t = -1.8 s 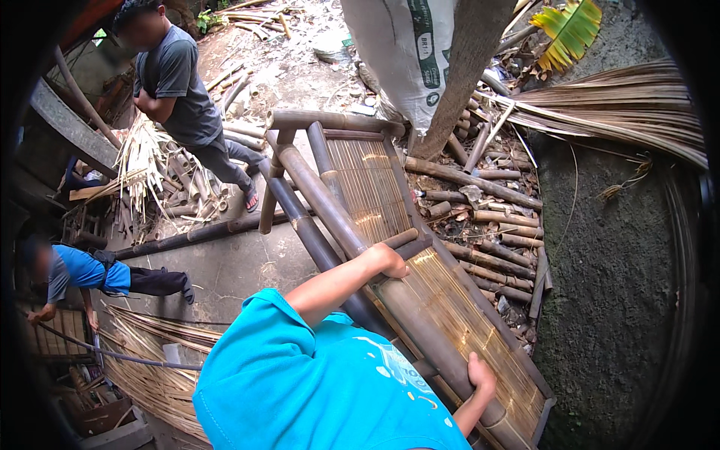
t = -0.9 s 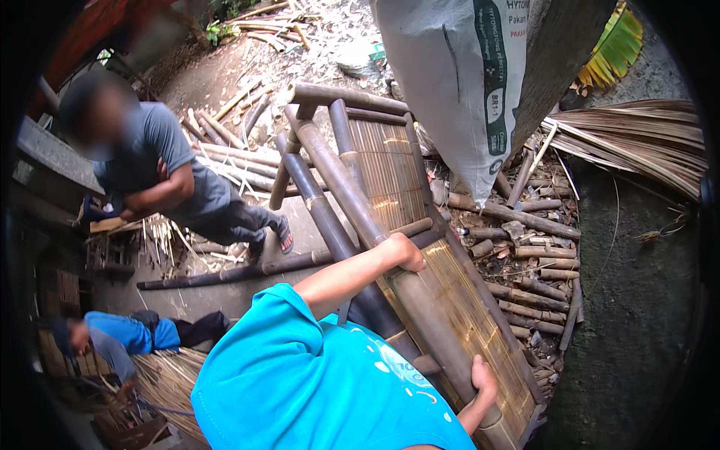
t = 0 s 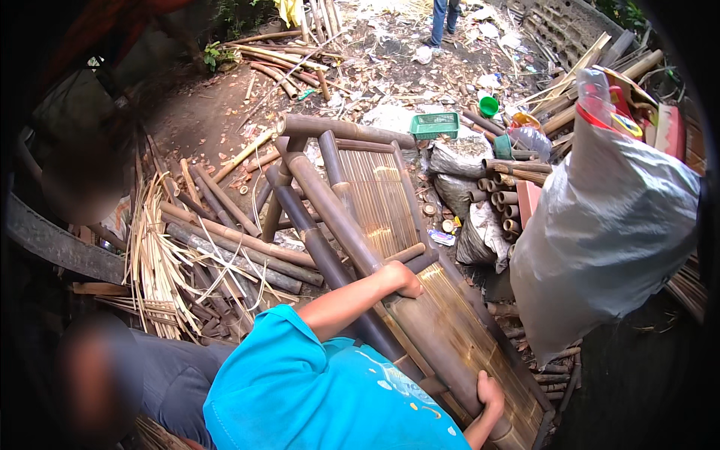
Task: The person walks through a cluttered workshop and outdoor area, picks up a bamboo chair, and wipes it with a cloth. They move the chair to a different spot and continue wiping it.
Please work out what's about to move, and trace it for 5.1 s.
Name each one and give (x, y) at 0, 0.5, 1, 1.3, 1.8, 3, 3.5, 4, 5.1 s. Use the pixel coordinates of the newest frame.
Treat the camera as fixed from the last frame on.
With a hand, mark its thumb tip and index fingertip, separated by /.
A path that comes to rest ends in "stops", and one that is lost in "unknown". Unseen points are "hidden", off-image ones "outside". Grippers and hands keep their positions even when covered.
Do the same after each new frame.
bamboo lounge chair: (428, 292) (382, 197) (343, 151) (316, 121) (288, 80) (271, 61) (254, 58) (248, 55) (231, 70)
left hand: (422, 289)/(407, 288) (373, 190)/(361, 193) (334, 139)/(325, 145) (307, 113)/(303, 120) (280, 71)/(277, 79) (256, 57)/(253, 64) (239, 55)/(235, 61) (236, 53)/(234, 59) (227, 61)/(228, 65)
right hand: (484, 373)/(485, 383) (441, 270)/(445, 288) (394, 202)/(401, 222) (353, 151)/(362, 171) (321, 94)/(329, 109) (290, 66)/(295, 75) (266, 58)/(269, 66) (260, 55)/(263, 62) (247, 67)/(252, 73)

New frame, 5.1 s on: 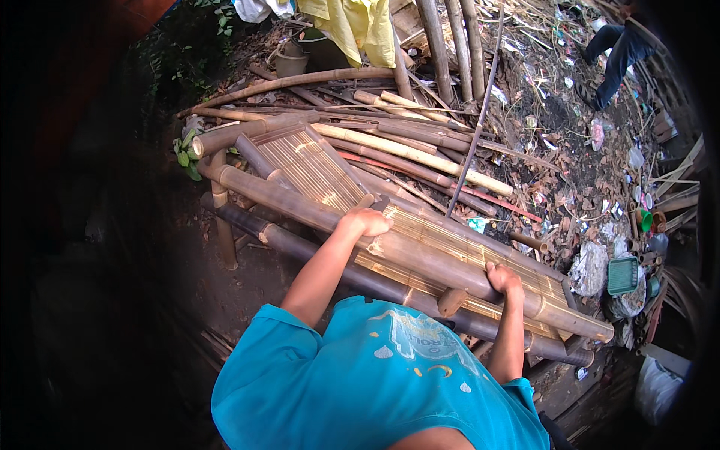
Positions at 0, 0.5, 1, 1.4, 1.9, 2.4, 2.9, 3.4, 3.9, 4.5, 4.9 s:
bamboo lounge chair: (414, 247) (389, 280) (399, 282) (394, 294) (382, 313) (369, 326) (361, 342) (395, 304) (414, 329) (379, 334) (328, 342)
left hand: (391, 218)/(378, 220) (364, 278)/(355, 277) (356, 282)/(346, 283) (339, 290)/(328, 288) (319, 326)/(310, 317) (287, 353)/(275, 345) (250, 365)/(237, 349) (257, 310)/(248, 294) (245, 327)/(237, 313) (215, 374)/(222, 356) (171, 364)/(166, 359)
right hand: (492, 261)/(496, 271) (467, 313)/(472, 318) (447, 325)/(451, 331) (434, 337)/(435, 344) (425, 372)/(436, 374) (437, 418)/(447, 420) outside/(482, 449) (514, 429)/(513, 427) (452, 441)/(455, 440) outside outside

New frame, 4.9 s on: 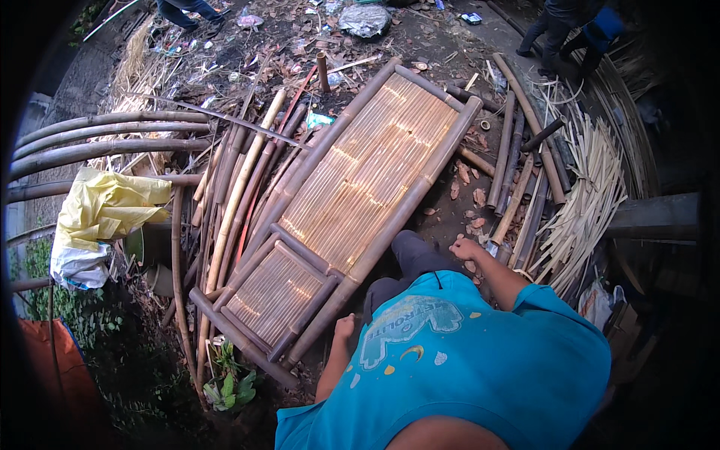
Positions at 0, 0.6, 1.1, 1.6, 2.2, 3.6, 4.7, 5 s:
left hand: (354, 312)/(356, 320) (356, 302)/(365, 304) (423, 327)/(428, 325) (432, 361)/(432, 360) (337, 407)/(334, 382) (349, 283)/(352, 291) (424, 161)/(421, 167) (426, 132)/(424, 138)
right hand: (451, 250)/(455, 250) (454, 207)/(455, 210) (427, 180)/(426, 177) (434, 218)/(425, 193) (404, 237)/(406, 237) (471, 236)/(473, 244) (521, 201)/(518, 203) (532, 173)/(534, 177)

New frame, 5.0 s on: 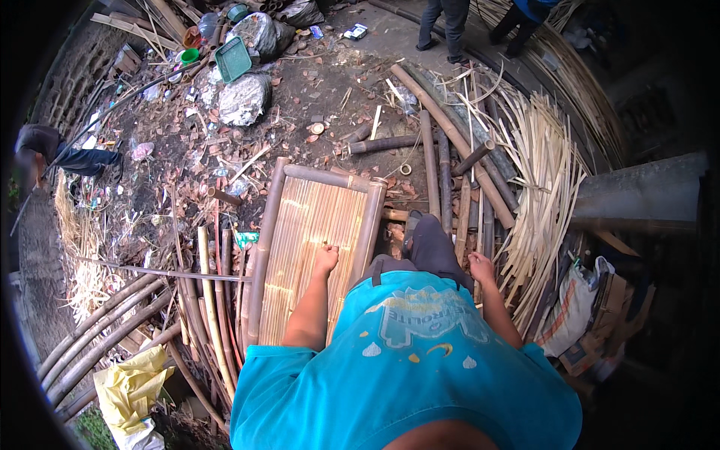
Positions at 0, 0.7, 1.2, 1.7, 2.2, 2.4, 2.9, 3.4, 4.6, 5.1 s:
left hand: (336, 247)/(336, 250) (359, 213)/(360, 220) (361, 162)/(358, 173) (369, 182)/(371, 191) (329, 179)/(332, 175) (305, 168)/(307, 164) (304, 183)/(298, 184) (356, 135)/(356, 136) (368, 138)/(368, 135) (355, 154)/(355, 153)
right hand: (472, 255)/(475, 253) (468, 163)/(467, 165) (465, 155)/(465, 159) (457, 124)/(458, 126) (398, 96)/(402, 97) (351, 81)/(354, 80) (267, 91)/(269, 90) (246, 137)/(247, 139) (204, 28)/(203, 33) (222, 27)/(222, 32)

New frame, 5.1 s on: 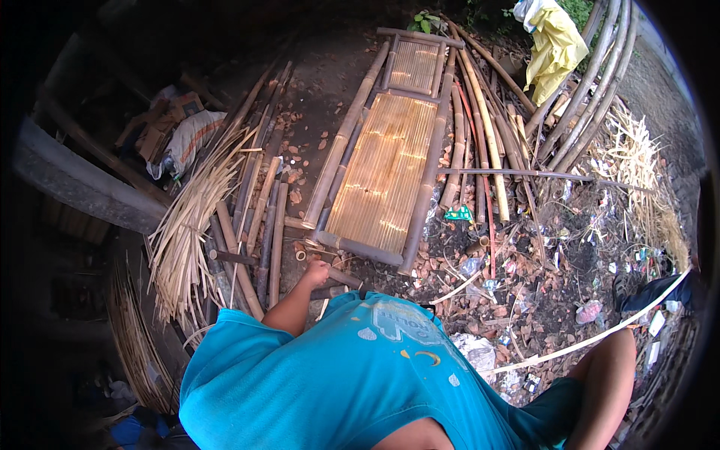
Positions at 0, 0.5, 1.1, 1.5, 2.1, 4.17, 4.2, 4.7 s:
left hand: (328, 265)/(330, 270) (326, 285)/(326, 291) (332, 283)/(333, 288) (324, 294)/(325, 298) (317, 286)/(317, 289) (354, 305)/(355, 309) (356, 307)/(357, 310) (398, 314)/(394, 319)
right hand: outside outside outside/(415, 437) (439, 256)/(432, 256) (429, 311)/(427, 313) (405, 380)/(397, 384) (403, 383)/(395, 387) (382, 407)/(378, 405)

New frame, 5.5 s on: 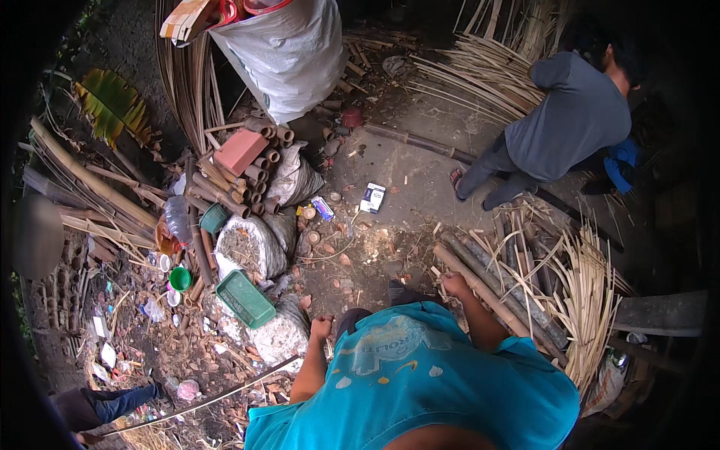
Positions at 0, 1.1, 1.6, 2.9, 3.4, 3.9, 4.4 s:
left hand: (332, 318)/(331, 323) (334, 142)/(332, 145) (360, 134)/(360, 145) (346, 42)/(344, 47) (344, 8)/(342, 11) outside outside
right hand: (442, 275)/(446, 283) (434, 158)/(437, 166) (414, 73)/(418, 79) (404, 33)/(408, 37) (390, 6)/(393, 8) (390, 3)/(392, 5) (395, 4)/(398, 7)

